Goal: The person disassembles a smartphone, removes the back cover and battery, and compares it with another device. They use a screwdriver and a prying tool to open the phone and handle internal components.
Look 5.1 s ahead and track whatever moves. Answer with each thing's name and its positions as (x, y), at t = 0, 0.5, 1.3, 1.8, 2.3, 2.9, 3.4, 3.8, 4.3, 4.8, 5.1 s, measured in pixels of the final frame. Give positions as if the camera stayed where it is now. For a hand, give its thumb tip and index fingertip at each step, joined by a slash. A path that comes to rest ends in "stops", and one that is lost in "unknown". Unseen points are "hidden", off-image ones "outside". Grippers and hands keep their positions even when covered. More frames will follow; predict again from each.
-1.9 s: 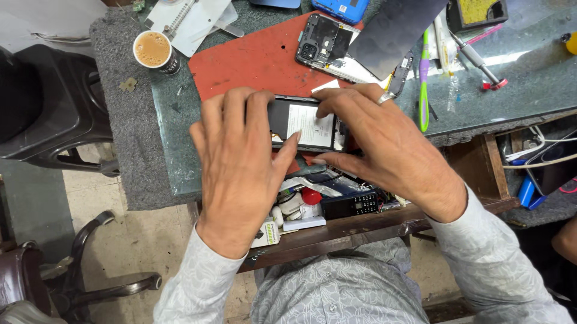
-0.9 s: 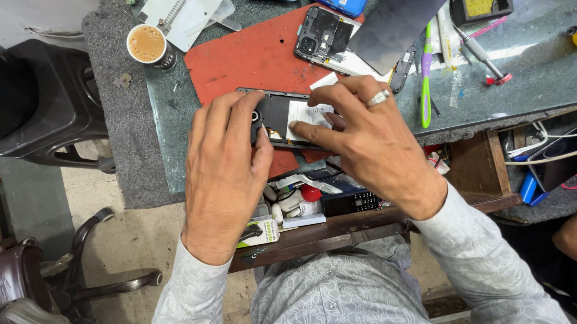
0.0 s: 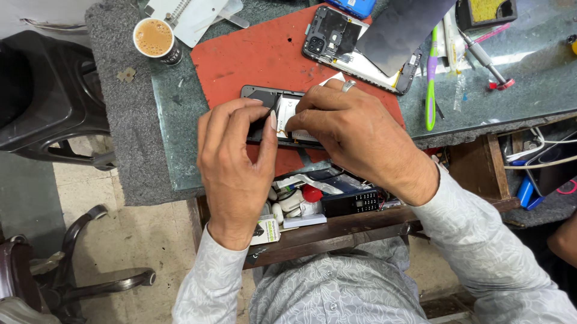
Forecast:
black phone mid-frame with camera cover: (290, 117) (285, 119) (284, 120) (281, 120) (276, 118) (275, 118) (278, 120) (282, 121) (289, 122) stops
left hand: (270, 125)/(263, 114) (267, 124)/(259, 117) (265, 125)/(257, 118) (265, 124)/(257, 117) (265, 124)/(257, 117) (265, 125)/(259, 116) (266, 124)/(258, 117) (265, 125)/(257, 118) (264, 125)/(256, 119) (261, 123)/(253, 116) (255, 120)/(247, 114)
right hand: (311, 131)/(292, 126) (308, 132)/(291, 128) (310, 132)/(292, 128) (311, 130)/(290, 123) (290, 137)/(282, 119) (299, 137)/(291, 128) (306, 152)/(295, 134) (317, 133)/(303, 126) (332, 116)/(322, 98) (305, 163)/(303, 121) (332, 151)/(349, 137)

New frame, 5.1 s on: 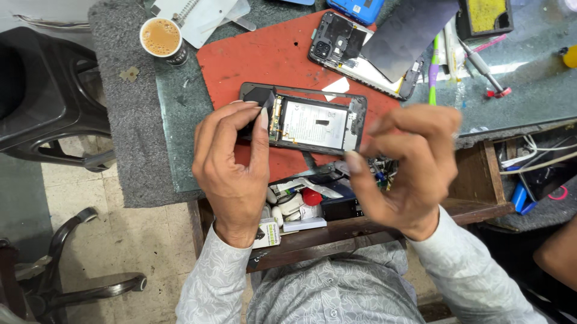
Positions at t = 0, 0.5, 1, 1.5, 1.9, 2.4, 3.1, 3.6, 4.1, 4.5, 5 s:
opened Infinix phone with green circuit board: (304, 122) (298, 121) (296, 123) (298, 123) (304, 124) (304, 124) (304, 124) (305, 125) (307, 124) (303, 65) (311, 83)
black phone mid-frame with camera cover: (301, 120) (292, 117) (292, 120) (298, 119) (321, 98) (430, 22) (422, 34) stops
small dark connector bracket: (322, 122) (322, 122) (322, 122) (322, 122) (322, 122) (322, 122) (322, 122) (322, 122) (319, 106) (317, 92) (318, 112)
left hand: (263, 119)/(255, 113) (260, 120)/(254, 115) (262, 122)/(256, 118) (260, 123)/(254, 118) (262, 126)/(237, 108) (245, 124)/(239, 152) (221, 126)/(246, 148) (228, 127)/(211, 116) (227, 104)/(201, 65) (245, 28)/(327, 19) (265, 42)/(330, 43)
right hand: (340, 151)/(359, 136) (296, 135)/(283, 128) (302, 138)/(282, 133) (296, 136)/(294, 92) (334, 136)/(361, 56) (412, 60)/(481, 1) (368, 105)/(390, 108) (319, 158)/(336, 91) (326, 133)/(328, 107) (341, 71)/(328, 66) (361, 69)/(379, 51)

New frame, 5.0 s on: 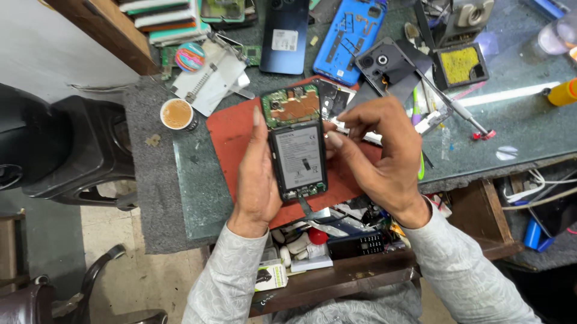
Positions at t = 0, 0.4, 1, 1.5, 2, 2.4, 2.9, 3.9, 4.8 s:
opened Infinix phone with green circuit board: (296, 142) (300, 145) (299, 146) (302, 148) (305, 150) (306, 148) (306, 149) (285, 135) (281, 127)
small dark connector bracket: (306, 165) (309, 166) (309, 167) (311, 169) (313, 170) (316, 169) (315, 170) (301, 156) (302, 149)
left hand: (252, 115)/(310, 108) (260, 119)/(304, 107) (260, 120)/(302, 107) (264, 121)/(316, 113) (268, 122)/(323, 114) (268, 123)/(324, 117) (271, 123)/(328, 117) (237, 114)/(296, 98) (234, 125)/(295, 105)
right hand: (335, 132)/(348, 118) (328, 136)/(335, 119) (327, 138)/(330, 120) (328, 140)/(331, 121) (329, 141)/(331, 122) (330, 139)/(333, 120) (330, 140)/(332, 122) (321, 157)/(323, 145) (312, 157)/(320, 146)

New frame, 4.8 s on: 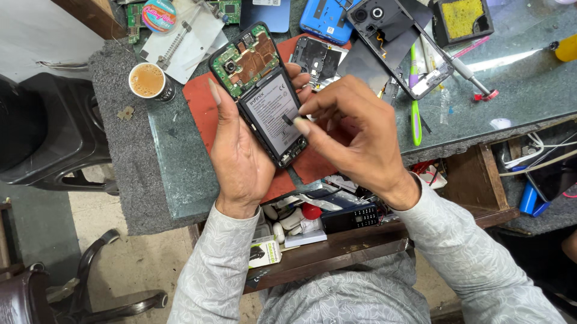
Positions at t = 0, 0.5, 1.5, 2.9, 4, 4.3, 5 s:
opened Infinix phone with green circuit board: (263, 95) (266, 95) (253, 88) (252, 88) (258, 100) (248, 94) (260, 91)
left hand: (209, 94)/(276, 69) (217, 98)/(281, 71) (205, 89)/(254, 59) (203, 90)/(253, 59) (194, 88)/(259, 63) (185, 92)/(251, 60) (203, 78)/(250, 46)
right hand: (299, 126)/(306, 113) (298, 134)/(306, 127) (448, 127)/(459, 127) (467, 113)/(468, 118) (320, 158)/(325, 147) (351, 164)/(346, 153) (392, 151)/(415, 120)

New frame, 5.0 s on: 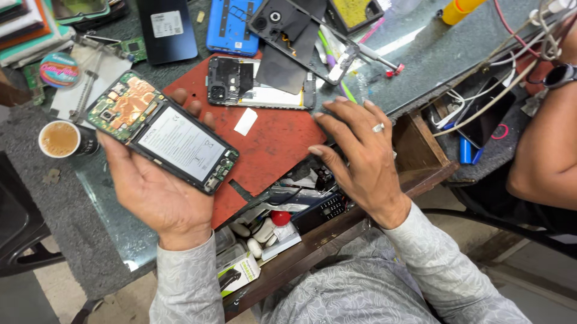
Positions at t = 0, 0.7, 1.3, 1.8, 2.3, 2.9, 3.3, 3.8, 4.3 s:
opened Infinix phone with green circuit board: (163, 133) (161, 126) (161, 127) (167, 125) (169, 127) (174, 135) (174, 138) (173, 141) (183, 141)
left hand: (93, 140)/(137, 94) (95, 137)/(140, 92) (100, 136)/(150, 90) (105, 132)/(155, 90) (103, 131)/(157, 90) (108, 137)/(156, 95) (108, 138)/(161, 98) (99, 141)/(164, 100) (114, 136)/(159, 103)
right hand: (311, 150)/(319, 118) (317, 165)/(329, 162) (333, 155)/(331, 149) (328, 161)/(327, 153) (334, 156)/(328, 143) (316, 157)/(319, 146) (314, 157)/(316, 150) (287, 169)/(280, 160) (205, 135)/(186, 103)

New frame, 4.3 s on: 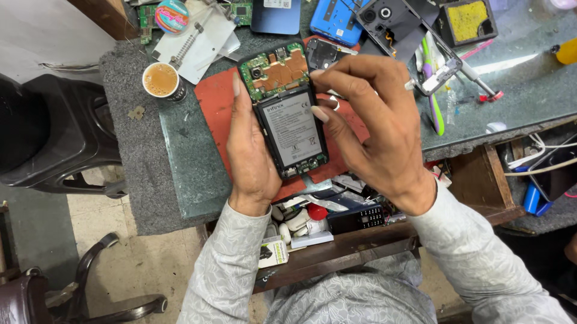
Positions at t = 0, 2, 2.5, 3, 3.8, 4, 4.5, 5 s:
opened Infinix phone with green circuit board: (283, 110) (288, 128) stops
teal smartphone: hidden hidden outside (312, 111) (333, 98) (332, 97) (322, 89) (323, 96)
phone back cover with dotted gray inside: hidden hidden hidden (325, 109) (404, 94) (422, 81) (392, 98) (385, 97)
left hand: (232, 87)/(279, 67) (242, 79)/(233, 53) (355, 133)/(303, 65) (345, 167)/(327, 82) (304, 114)/(323, 76) (315, 113)/(325, 70) (320, 118)/(317, 66) (305, 111)/(319, 64)

